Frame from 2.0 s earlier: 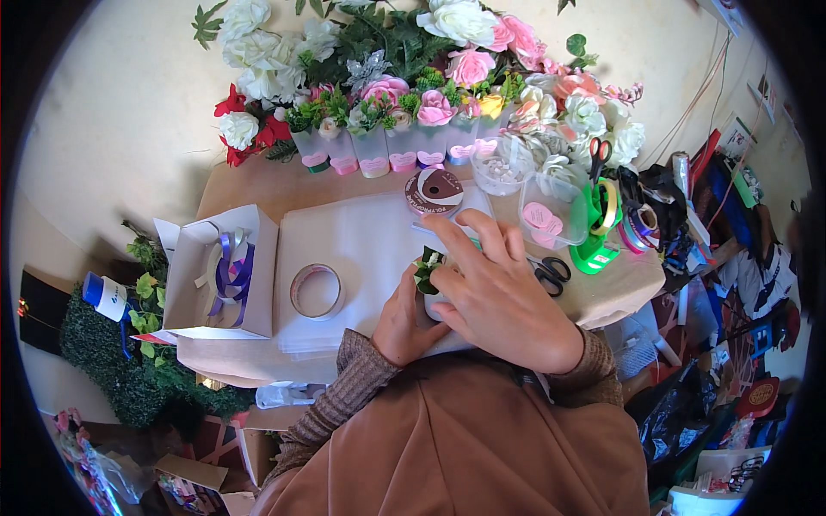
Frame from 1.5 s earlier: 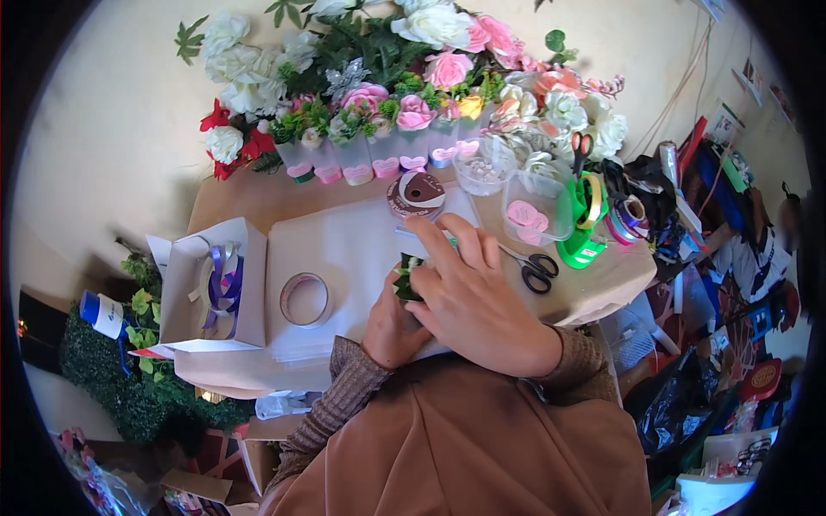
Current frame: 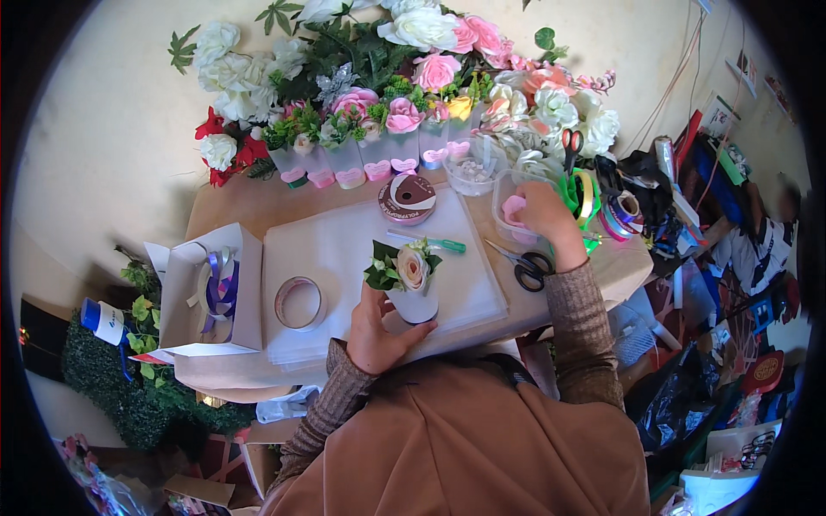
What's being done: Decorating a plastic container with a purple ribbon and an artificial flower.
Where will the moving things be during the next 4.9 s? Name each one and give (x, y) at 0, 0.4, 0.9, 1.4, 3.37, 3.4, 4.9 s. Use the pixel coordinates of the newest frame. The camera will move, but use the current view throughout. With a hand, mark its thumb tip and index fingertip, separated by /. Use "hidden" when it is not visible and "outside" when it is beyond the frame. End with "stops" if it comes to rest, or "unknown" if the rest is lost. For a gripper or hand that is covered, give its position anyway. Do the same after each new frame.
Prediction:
frosted plastic flower container with purple ribbon: (412, 292) (397, 272) (386, 252) (387, 245) (385, 244) (385, 244) (377, 240)
pink heart-shaped sticker: hidden hidden (522, 195) (534, 190) (392, 275) (392, 275) (381, 269)
left hand: (429, 324)/(394, 270) (423, 319)/(380, 255) (416, 298)/(373, 250) (406, 295)/(377, 265) (410, 292)/(367, 268) (411, 292)/(366, 268) (400, 289)/(354, 269)
right hand: (517, 216)/(519, 205) (524, 197)/(527, 187) (531, 193)/(527, 184) (536, 183)/(541, 180) (416, 279)/(406, 268) (417, 281)/(407, 268) (381, 284)/(379, 262)

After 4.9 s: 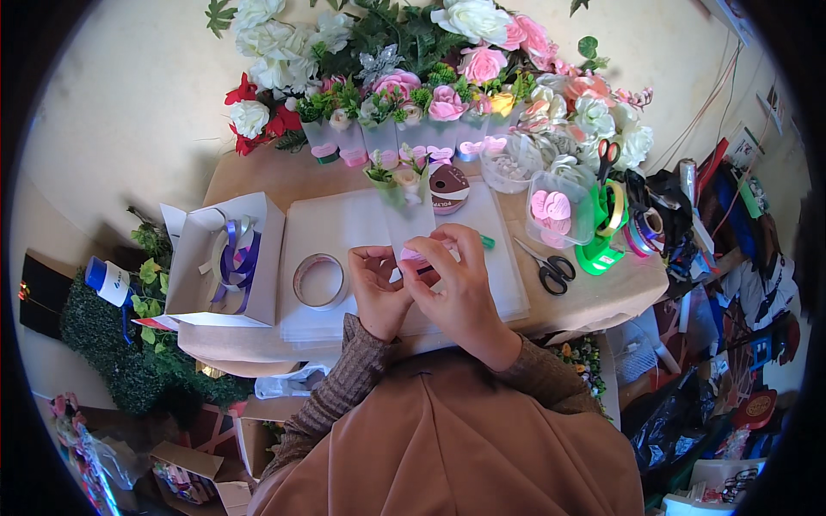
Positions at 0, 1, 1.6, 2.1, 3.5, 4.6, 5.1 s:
right hand: (410, 269)/(413, 247) (406, 267)/(418, 242) (405, 269)/(415, 245) (405, 270)/(415, 247) (438, 247)/(440, 244) (439, 248)/(443, 246) (464, 236)/(476, 213)

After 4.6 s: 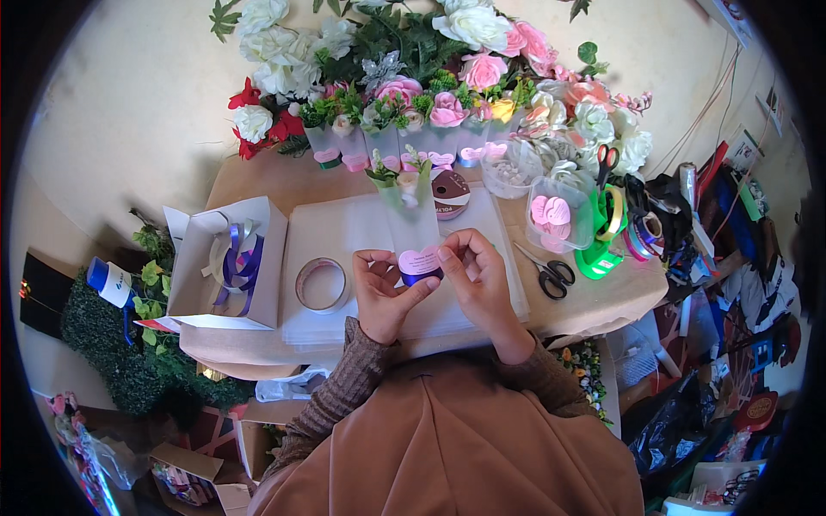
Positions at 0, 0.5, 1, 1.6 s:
frosted plastic flower container with purple ribbon: (412, 228) (422, 236) (437, 251) (400, 221)
pink heart-shaped sticker: (419, 261) (427, 268) (437, 282) (399, 248)
left hand: (431, 283)/(389, 254) (438, 286)/(394, 253) (448, 299)/(410, 251) (435, 286)/(378, 241)
right hand: (440, 252)/(443, 251) (464, 241)/(476, 218) (457, 246)/(464, 226) (412, 189)/(424, 181)

